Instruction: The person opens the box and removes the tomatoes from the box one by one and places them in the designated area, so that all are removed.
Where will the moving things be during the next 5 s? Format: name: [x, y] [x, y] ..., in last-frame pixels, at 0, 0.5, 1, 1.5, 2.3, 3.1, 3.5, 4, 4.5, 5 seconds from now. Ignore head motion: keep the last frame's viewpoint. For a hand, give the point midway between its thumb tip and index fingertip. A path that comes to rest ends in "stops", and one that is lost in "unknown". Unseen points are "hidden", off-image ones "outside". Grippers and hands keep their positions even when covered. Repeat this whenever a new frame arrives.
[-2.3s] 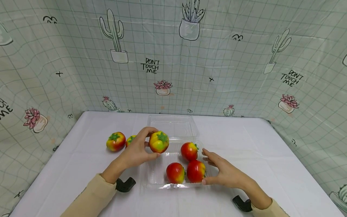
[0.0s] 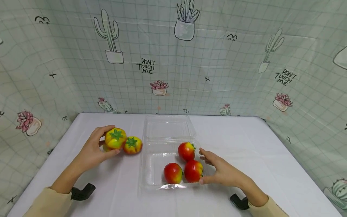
red and yellow tomato: [115, 139] [107, 138] [95, 138] [91, 140] [93, 143] stops
left hand: [121, 138] [111, 137] [100, 137] [95, 139] [97, 142] [97, 143] [97, 144] [98, 139] [112, 137] [134, 145]

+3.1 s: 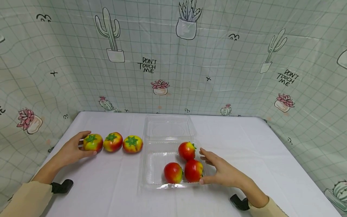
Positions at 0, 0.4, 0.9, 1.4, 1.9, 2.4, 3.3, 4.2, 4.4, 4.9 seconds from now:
left hand: [98, 142] [98, 142] [99, 138] [112, 136] [135, 144] [154, 152] [174, 163] [181, 169] stops

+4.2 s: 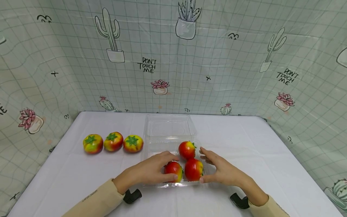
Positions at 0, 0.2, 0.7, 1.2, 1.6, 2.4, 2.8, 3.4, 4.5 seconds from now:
red and yellow tomato: [173, 172] [173, 172] [173, 172] [173, 172] [171, 169] [162, 160] [152, 158] [140, 156] [130, 158]
left hand: [181, 168] [181, 168] [181, 169] [179, 169] [177, 165] [165, 157] [156, 156] [143, 155] [134, 157]

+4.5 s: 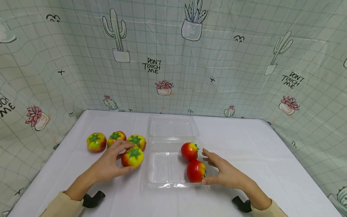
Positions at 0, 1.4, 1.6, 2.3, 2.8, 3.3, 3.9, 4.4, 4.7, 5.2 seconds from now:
left hand: [137, 156] [134, 160] [133, 160] [133, 159] [136, 157] [149, 158] [176, 165] [184, 163] [189, 163] [192, 160]

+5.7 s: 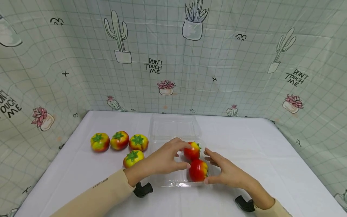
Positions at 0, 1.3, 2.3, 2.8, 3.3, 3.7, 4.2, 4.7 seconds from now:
red and yellow tomato: [192, 151] [192, 151] [192, 151] [191, 147] [190, 143] [187, 146] [178, 148] [160, 148]
left hand: [192, 156] [198, 150] [197, 148] [195, 145] [193, 141] [189, 143] [180, 147] [162, 147]

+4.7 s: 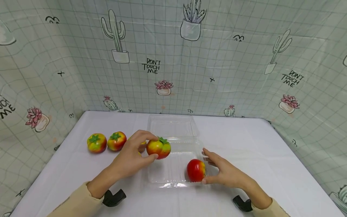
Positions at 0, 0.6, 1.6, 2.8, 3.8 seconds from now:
red and yellow tomato: [158, 148] [137, 147] [111, 153] [110, 159] [110, 159]
left hand: [160, 147] [136, 147] [111, 152] [110, 157] [111, 157]

